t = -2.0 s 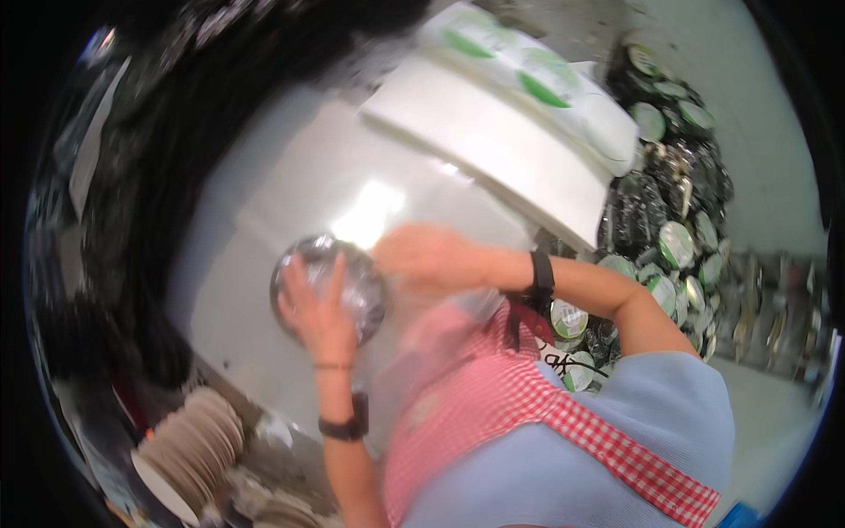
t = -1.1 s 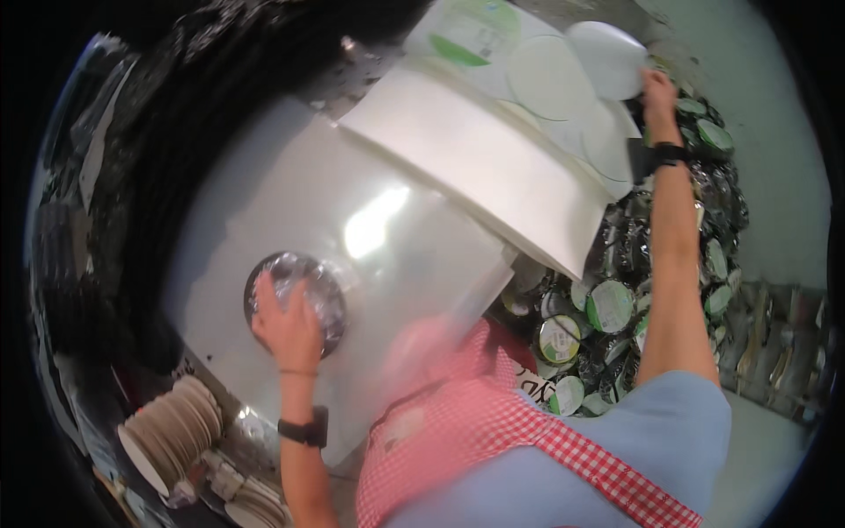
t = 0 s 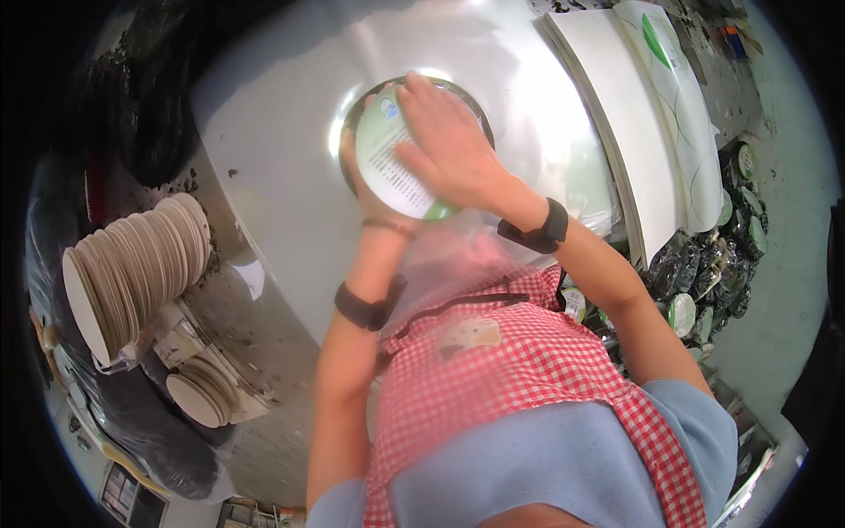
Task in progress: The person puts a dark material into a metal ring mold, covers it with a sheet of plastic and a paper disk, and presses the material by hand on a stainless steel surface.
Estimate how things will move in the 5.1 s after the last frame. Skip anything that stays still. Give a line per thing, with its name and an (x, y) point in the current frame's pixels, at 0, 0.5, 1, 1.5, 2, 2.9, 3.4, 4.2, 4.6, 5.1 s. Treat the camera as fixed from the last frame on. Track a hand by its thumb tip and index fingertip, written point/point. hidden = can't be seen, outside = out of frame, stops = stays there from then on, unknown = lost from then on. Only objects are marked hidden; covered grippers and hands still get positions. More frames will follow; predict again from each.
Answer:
metal ring mold: (417, 145) (417, 145) (402, 144) (531, 118) (482, 107) (480, 103) (482, 104) (453, 344) (402, 132) (402, 132)
clear plastic sheet: hidden hidden hidden hidden (399, 184) (405, 188) (402, 201) (434, 155) (415, 164) (399, 147)
left hand: (380, 132)/(393, 103) (328, 154)/(322, 124) (456, 167)/(441, 116) (351, 169)/(319, 149) (412, 301)/(399, 299) (377, 304)/(369, 305) (373, 298)/(367, 297) (325, 180)/(326, 178) (349, 297)/(352, 295) (224, 321)/(167, 298)
right hand: (396, 148)/(406, 91) (375, 153)/(361, 117) (446, 98)/(460, 92) (589, 127)/(592, 132) (499, 172)/(493, 170) (495, 166)/(489, 163) (495, 167)/(491, 166) (534, 338)/(521, 335) (440, 356)/(401, 336) (502, 10)/outside

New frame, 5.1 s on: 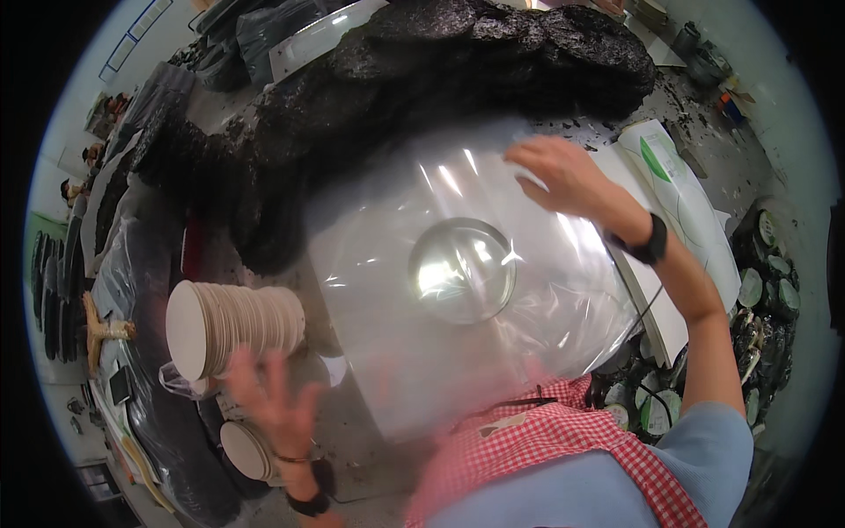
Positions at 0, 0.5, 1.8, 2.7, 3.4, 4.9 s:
round paper disk: (186, 330) (185, 330) (464, 290) hidden hidden hidden
dark round seaweed cake: (422, 22) (413, 4) (469, 213) (464, 274) (466, 277) (457, 300)
left hand: (314, 385)/(274, 352) (206, 365)/(190, 341) (447, 261)/(435, 239) (481, 283)/(475, 256) (499, 296)/(495, 259) (489, 318)/(489, 283)
right hand: (526, 179)/(512, 160) (444, 15)/(435, 0) (531, 257)/(517, 230) (474, 259)/(463, 246) (486, 260)/(482, 224) (525, 315)/(527, 255)

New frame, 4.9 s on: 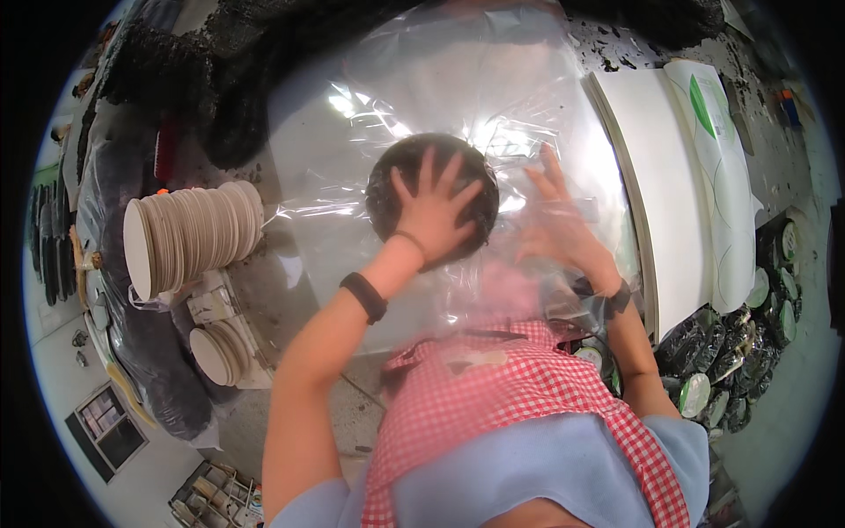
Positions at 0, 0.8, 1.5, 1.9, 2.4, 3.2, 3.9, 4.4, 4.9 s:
round green and white label: (706, 104) (706, 104) (706, 104) (706, 104) (706, 104) (704, 106) (506, 164) (451, 195) (449, 194)
clear plastic sheet: (436, 185) (389, 192) (428, 178) (472, 187) (457, 185) stops
dark round seaweed cake: (433, 199) (448, 184) (472, 186) (462, 187) (457, 187) stops
left hand: (470, 226)/(477, 185) (402, 260)/(404, 253) (433, 200)/(431, 175) (464, 190)/(464, 188) (477, 192)/(471, 150) (452, 187)/(453, 153) (471, 195)/(465, 155) (475, 202)/(465, 163) (447, 230)/(450, 211)
right hand: (508, 235)/(524, 162) (447, 192)/(424, 164) (466, 203)/(438, 175) (494, 209)/(483, 182) (468, 200)/(467, 187) (692, 122)/(695, 116) (553, 198)/(517, 181) (472, 203)/(465, 155) (435, 192)/(425, 152)

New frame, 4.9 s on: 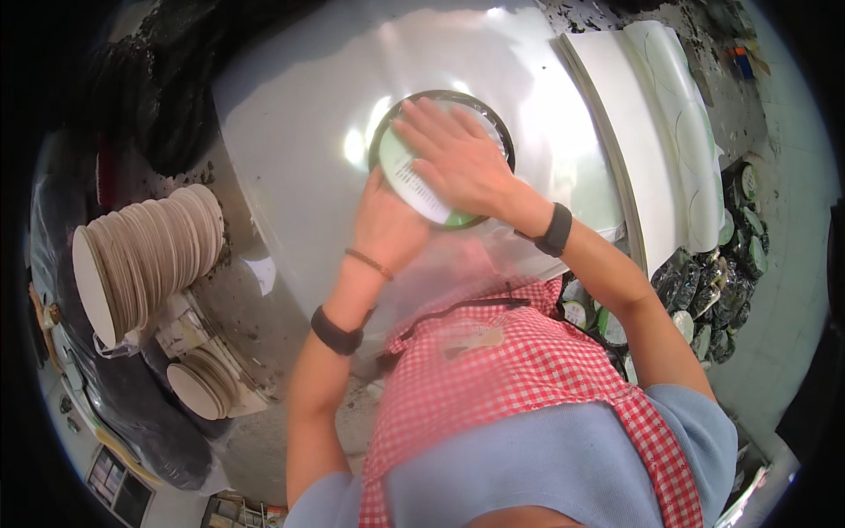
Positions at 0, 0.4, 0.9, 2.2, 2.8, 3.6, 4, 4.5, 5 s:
metal ring mold: (441, 158) (441, 158) (445, 224) (464, 171) stops
large pile of dark seaweed cakes: (205, 53) (205, 53) (205, 53) (205, 53) outside outside outside outside outside
left hand: (433, 202)/(433, 182) (367, 156)/(364, 133) (503, 230)/(500, 175) (172, 45)/(137, 43) (180, 60)/(168, 47) (231, 13)/outside outside outside (318, 26)/outside
right hand: (417, 163)/(402, 122) (434, 247)/(421, 226) (521, 175)/(525, 164) outside outside outside outside unknown

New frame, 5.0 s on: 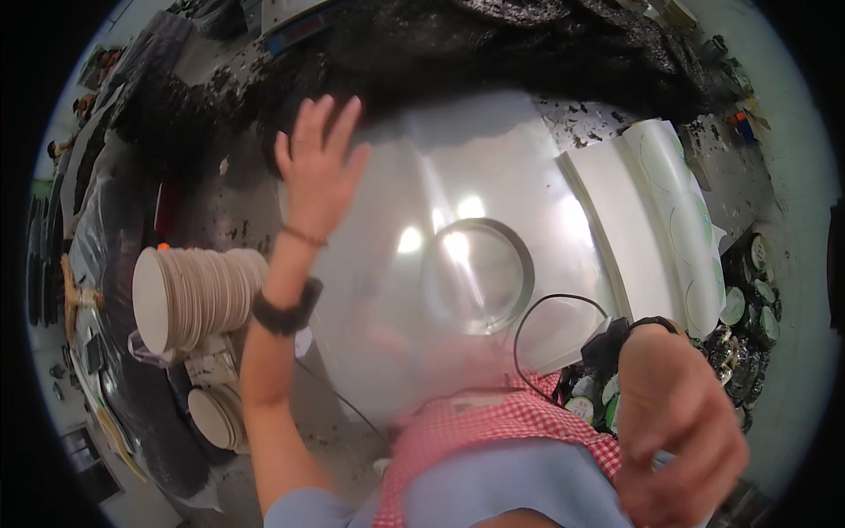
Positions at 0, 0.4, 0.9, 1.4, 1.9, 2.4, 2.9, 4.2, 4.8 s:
metal ring mold: (477, 276) (477, 276) (477, 276) (477, 276) (477, 276) (455, 274) (456, 268) (432, 261) (432, 261)
stack of clear plastic sheets: (456, 251) (456, 251) (442, 249) (437, 257) (430, 264) stops
clear plastic sheet: hidden hidden hidden hidden (459, 338) (459, 338) (436, 338) (441, 288) (430, 263)
left hand: (365, 151)/(359, 106) (405, 367)/(395, 334) (355, 339)/(307, 342) (340, 357)/(322, 352) (413, 382)/(412, 355) (407, 401)/(396, 389) (394, 378)/(388, 377) (389, 396)/(392, 389) (169, 344)/(150, 319)
right hand: (620, 501)/(638, 524) (518, 316)/(511, 271) (567, 289)/(599, 266) (559, 286)/(590, 266) (509, 334)/(512, 301) (485, 301)/(483, 304) (492, 298)/(483, 297) (462, 451)/(433, 443) (325, 130)/(305, 114)

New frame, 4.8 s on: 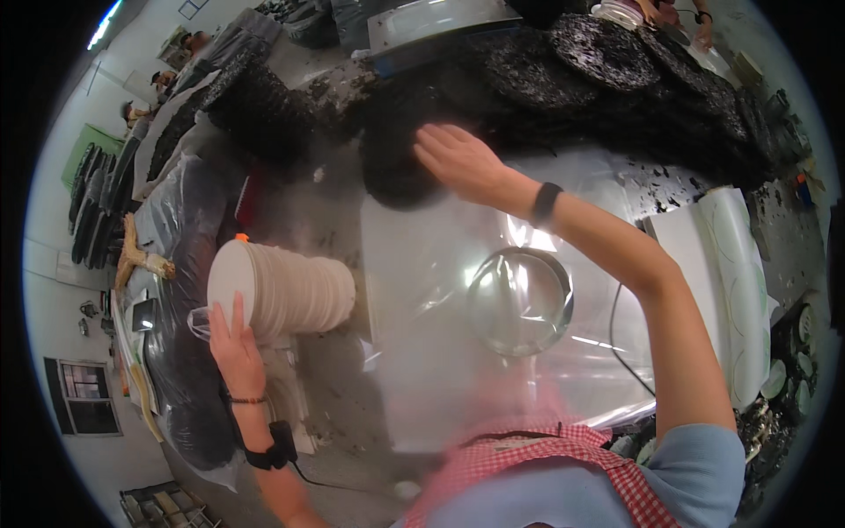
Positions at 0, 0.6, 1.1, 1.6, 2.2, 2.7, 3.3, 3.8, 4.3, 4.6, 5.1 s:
round paper disk: (231, 286) (209, 286) (519, 295) (512, 323) hidden hidden hidden hidden hidden hidden hidden
dark round seaweed cake: (416, 119) (417, 100) (620, 199) (575, 240) (523, 298) (516, 296) (522, 292) (517, 299) stops
left hand: (248, 325)/(233, 297) (193, 349)/(183, 333) (545, 319)/(555, 282) (510, 289)/(504, 262) (497, 302)/(485, 263) (518, 303)/(523, 296) (493, 281)/(491, 264) (481, 299)/(478, 279) (513, 308)/(524, 294) (531, 315)/(537, 288) (543, 327)/(544, 288)
right hand: (440, 163)/(423, 144) (451, 143)/(429, 121) (641, 242)/(633, 216) (606, 311)/(599, 285) (518, 261)/(533, 244) (547, 275)/(547, 259) (551, 269)/(554, 253) (559, 273)/(566, 259) (538, 295)/(534, 284) (543, 294)/(535, 277) (539, 276)/(534, 266)

